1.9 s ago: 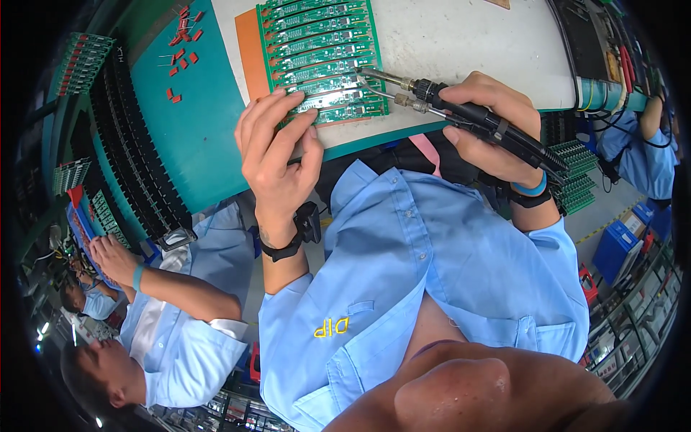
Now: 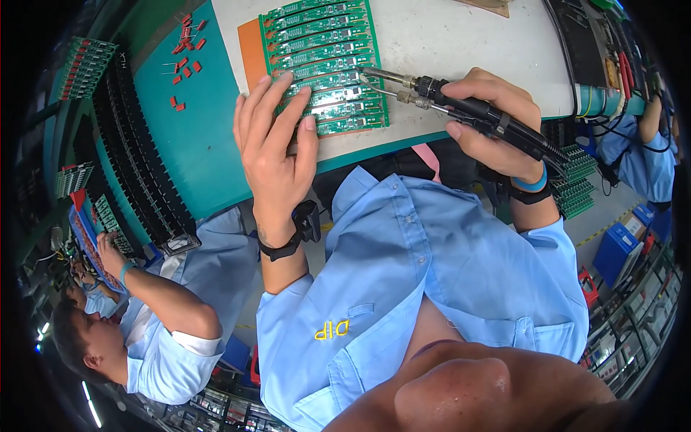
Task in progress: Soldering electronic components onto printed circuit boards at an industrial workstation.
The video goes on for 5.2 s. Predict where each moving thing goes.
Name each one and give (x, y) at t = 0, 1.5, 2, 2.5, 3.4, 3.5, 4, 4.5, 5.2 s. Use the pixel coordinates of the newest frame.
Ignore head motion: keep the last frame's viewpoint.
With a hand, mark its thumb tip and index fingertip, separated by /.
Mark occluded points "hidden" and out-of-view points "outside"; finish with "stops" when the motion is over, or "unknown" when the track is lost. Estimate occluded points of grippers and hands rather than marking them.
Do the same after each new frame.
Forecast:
black soldering iron with solder feeder: (475, 112) (496, 93) (480, 105) (470, 101) (466, 89) (466, 89) (554, 58) (530, 55) (506, 81)
orange backing board: (308, 71) (308, 71) (308, 71) (308, 71) (308, 71) (308, 71) (308, 71) (304, 73) (318, 84)
right hand: (452, 127)/(447, 89) (473, 110)/(476, 67) (461, 116)/(467, 73) (445, 115)/(441, 78) (443, 103)/(437, 65) (442, 104)/(437, 65) (517, 56)/(536, 31) (500, 57)/(523, 26) (480, 86)/(489, 50)

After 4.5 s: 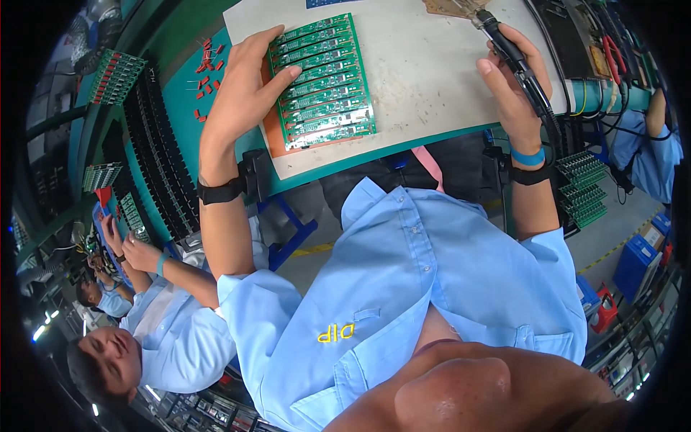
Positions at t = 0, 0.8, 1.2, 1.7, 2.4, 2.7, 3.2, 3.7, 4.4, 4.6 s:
black soldering iron with solder feeder: (512, 56) (485, 84) (456, 105) (453, 103) (455, 90) (452, 87) (469, 84) (471, 73) (449, 72) (459, 72)
green circuit board panel: (322, 82) (330, 94) stops
orange backing board: (309, 91) (319, 100) stops
left hand: (295, 69)/(282, 29) (306, 135)/(280, 96) (313, 138)/(299, 108) (311, 138)/(298, 109) (305, 136)/(294, 108) unknown
right hand: (483, 62)/(502, 29) (462, 91)/(466, 56) (438, 119)/(427, 83) (436, 119)/(425, 83) (435, 103)/(426, 67) (432, 101)/(422, 65) (445, 104)/(438, 66) (450, 89)/(446, 50) (431, 87)/(420, 50) (441, 89)/(432, 51)

